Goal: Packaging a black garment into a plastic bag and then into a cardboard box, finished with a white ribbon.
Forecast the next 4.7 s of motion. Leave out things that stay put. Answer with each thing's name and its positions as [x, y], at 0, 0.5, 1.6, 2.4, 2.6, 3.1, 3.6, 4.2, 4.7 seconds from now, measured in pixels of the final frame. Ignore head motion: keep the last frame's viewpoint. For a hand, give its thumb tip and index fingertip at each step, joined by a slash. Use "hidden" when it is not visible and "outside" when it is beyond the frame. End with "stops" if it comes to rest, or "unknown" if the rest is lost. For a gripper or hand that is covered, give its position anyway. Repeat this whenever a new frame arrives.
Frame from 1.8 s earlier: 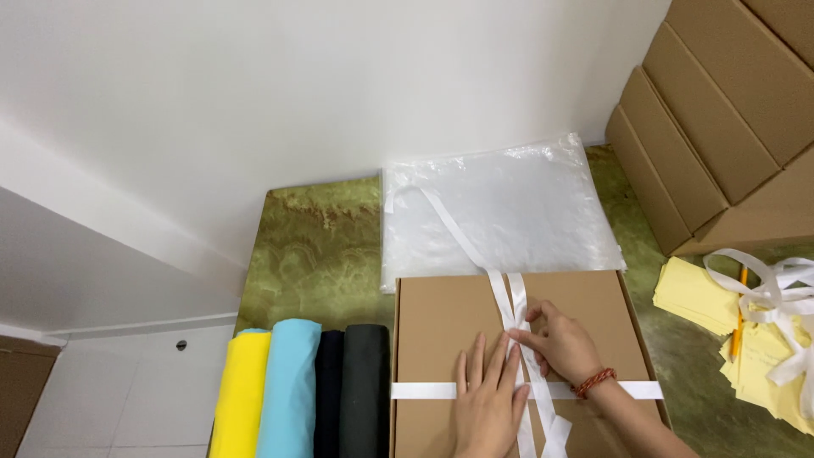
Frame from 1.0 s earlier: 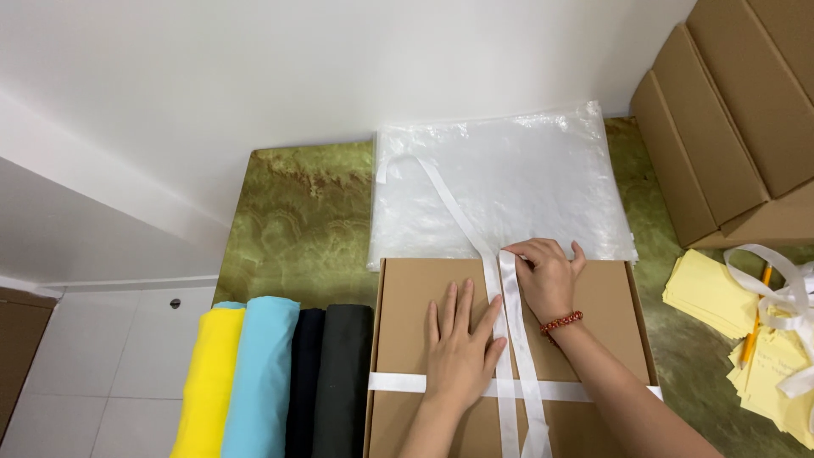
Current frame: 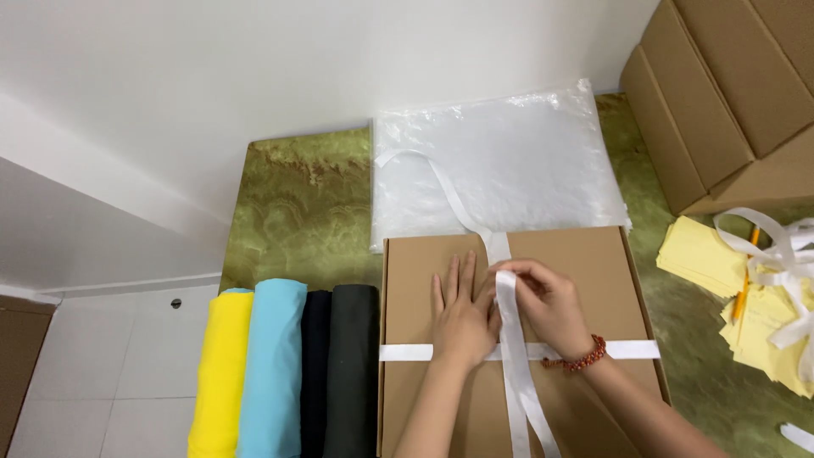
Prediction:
left hand: [502, 310]/[497, 275] [495, 299]/[493, 264] [397, 358]/[393, 345] [479, 309]/[464, 282] [494, 295]/[477, 264] [502, 262]/[488, 229] [502, 262]/[481, 246] [500, 247]/[495, 248] [506, 247]/[493, 248]
right hand: [508, 277]/[496, 267] [589, 405]/[543, 373] [658, 353]/[641, 384] [561, 286]/[564, 248] [528, 261]/[532, 227] [518, 235]/[506, 229] [517, 235]/[507, 232] [525, 242]/[513, 235] [528, 241]/[514, 236]

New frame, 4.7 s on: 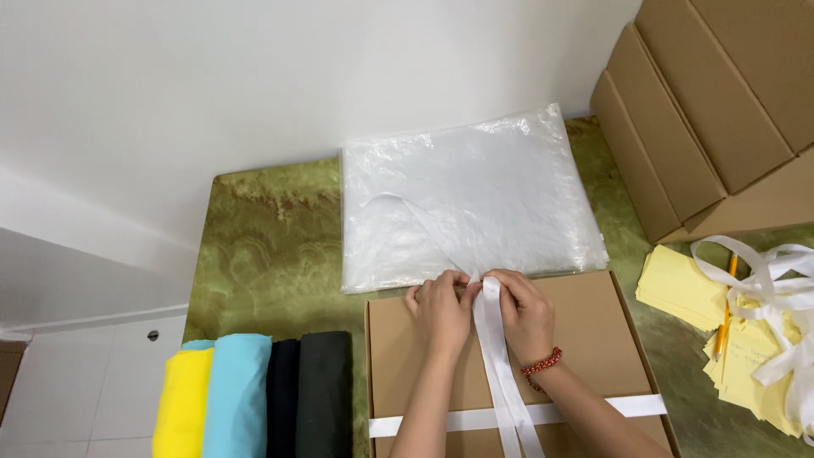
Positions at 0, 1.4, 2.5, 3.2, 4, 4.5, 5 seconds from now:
white satin ribbon: [505, 387] [505, 384] [509, 405] [514, 420] [511, 406] [526, 415] [550, 429]
left hand: [479, 285]/[467, 286] [478, 295]/[490, 283] [489, 371]/[485, 405] [540, 282]/[563, 285] [556, 202]/[585, 205] [490, 228]/[514, 266] [543, 399]/outside
right hand: [500, 283]/[484, 278] [498, 294]/[488, 287] [516, 429]/[527, 420] outside/[523, 451] [502, 350]/[488, 349] [564, 346]/[542, 341] [602, 319]/[572, 309]

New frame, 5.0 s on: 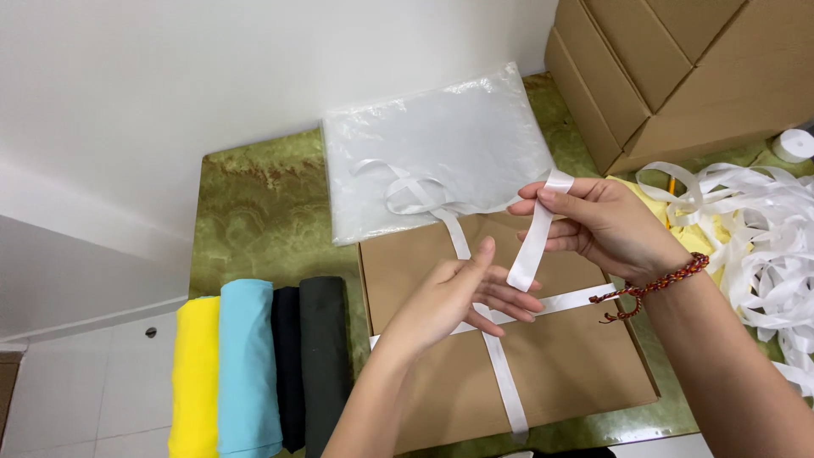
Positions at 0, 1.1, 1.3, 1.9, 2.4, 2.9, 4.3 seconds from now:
white satin ribbon: [511, 290] [491, 314] [496, 315] [499, 313] [503, 313] [504, 310] [503, 337]
left hand: [494, 236]/[537, 295] [499, 301]/[495, 296] [499, 323]/[493, 303] [495, 316]/[492, 315] [518, 350]/[500, 326] [509, 337]/[503, 335] [514, 389]/[533, 395]
right hand: [543, 194]/[522, 194] [514, 253]/[518, 256] [512, 261]/[515, 261] [504, 279]/[505, 278] [503, 298]/[508, 296] [508, 298]/[509, 270] [650, 435]/[638, 447]

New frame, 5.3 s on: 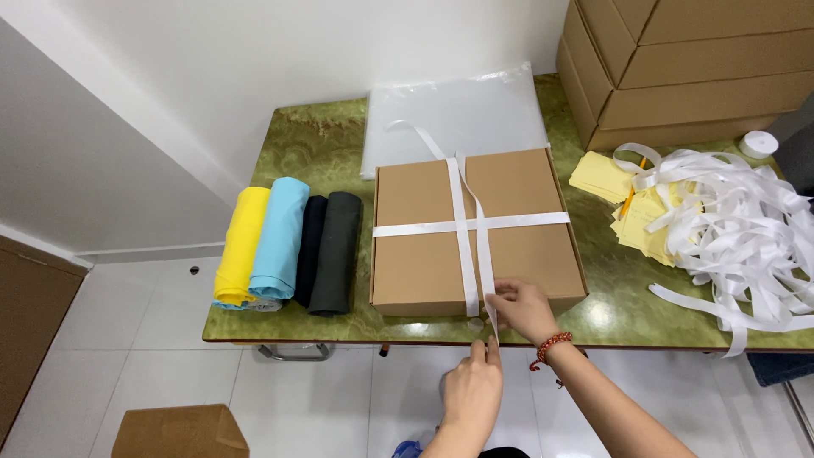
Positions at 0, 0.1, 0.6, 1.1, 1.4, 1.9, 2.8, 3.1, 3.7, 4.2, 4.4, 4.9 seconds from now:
white satin ribbon: [472, 225] [473, 223] [471, 224] [475, 224] [474, 220] [469, 223] [470, 224] [470, 226] [463, 221] [440, 215] [445, 212] [467, 222]
left hand: [481, 375]/[488, 339] [487, 373]/[489, 340] [528, 383]/[497, 355] [484, 250]/[489, 244] [481, 237]/[477, 226] [479, 250]/[481, 233] [462, 255]/[462, 249] [468, 254]/[454, 244] [475, 265]/[468, 259] [431, 172]/[437, 173] [443, 202]/[448, 205] [448, 271]/[449, 280]
right hand: [488, 296]/[489, 290] [480, 291]/[493, 277] [496, 264]/[490, 267] [505, 276]/[494, 279] [505, 277]/[493, 291] [491, 295]/[504, 309] [509, 358]/[504, 367] [513, 339]/[509, 333] [458, 201]/[453, 220] [436, 270]/[439, 285] [462, 207]/[441, 218] [462, 193]/[459, 204]

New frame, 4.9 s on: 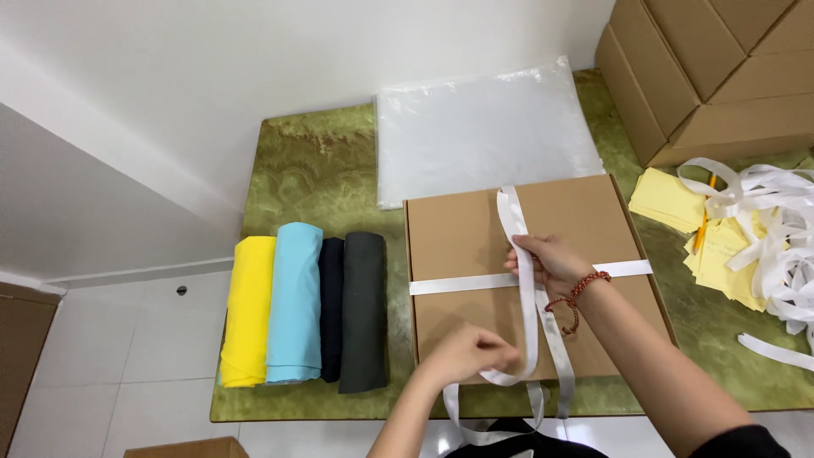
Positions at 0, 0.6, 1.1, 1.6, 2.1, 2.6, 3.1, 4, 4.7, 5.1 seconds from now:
white satin ribbon: [528, 280] [530, 280] [530, 278] [528, 278] [533, 277] [529, 275] [528, 278] [517, 257] stops
left hand: [518, 355]/[517, 361] [493, 277]/[491, 279] [493, 271]/[494, 277] [491, 268]/[497, 266] [501, 278]/[497, 281] [499, 275]/[501, 276] [501, 270]/[499, 264] [508, 190]/[508, 197] [485, 148]/[484, 147] [510, 236]/[506, 238]
right hand: [512, 238]/[509, 249] [550, 335]/[549, 352] [540, 339]/[538, 354] [537, 340]/[535, 358] [550, 345]/[548, 364] [540, 336]/[534, 357] [520, 313]/[514, 329] [524, 236]/[521, 246] [491, 218]/[490, 224] [488, 147]/[489, 152]

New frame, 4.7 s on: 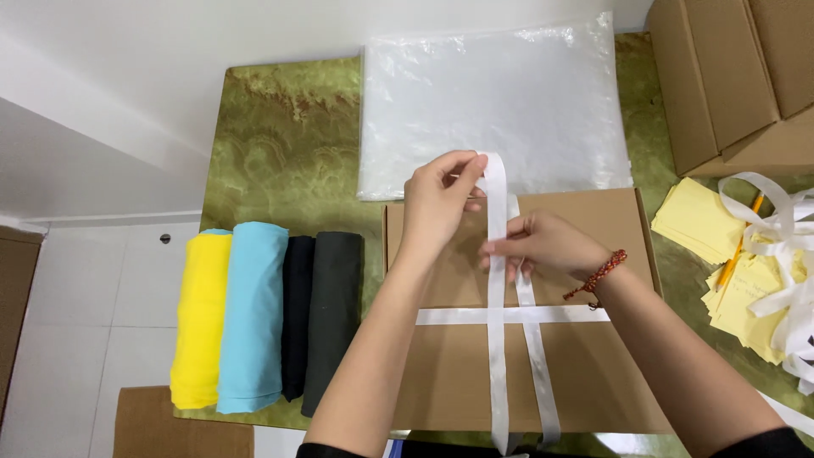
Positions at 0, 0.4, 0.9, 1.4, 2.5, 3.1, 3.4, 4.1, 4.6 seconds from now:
white satin ribbon: [504, 305] [508, 304] [514, 309] [514, 310] [489, 309] [523, 315] [520, 317] [517, 315] [516, 323]
left hand: [487, 166]/[487, 161] [506, 265]/[502, 263] [507, 252]/[504, 249] [504, 250]/[502, 235] [451, 329]/[457, 300] [478, 327]/[509, 310] [480, 335]/[508, 319] [420, 264]/[409, 238] [480, 322]/[475, 321]
right hand: [485, 249]/[484, 250] [490, 165]/[492, 165] [541, 301]/[549, 300] [526, 368]/[533, 371] [480, 244]/[491, 241] [695, 358]/[686, 353] [546, 340]/[563, 314] [541, 327]/[544, 325] [572, 344]/[563, 358]

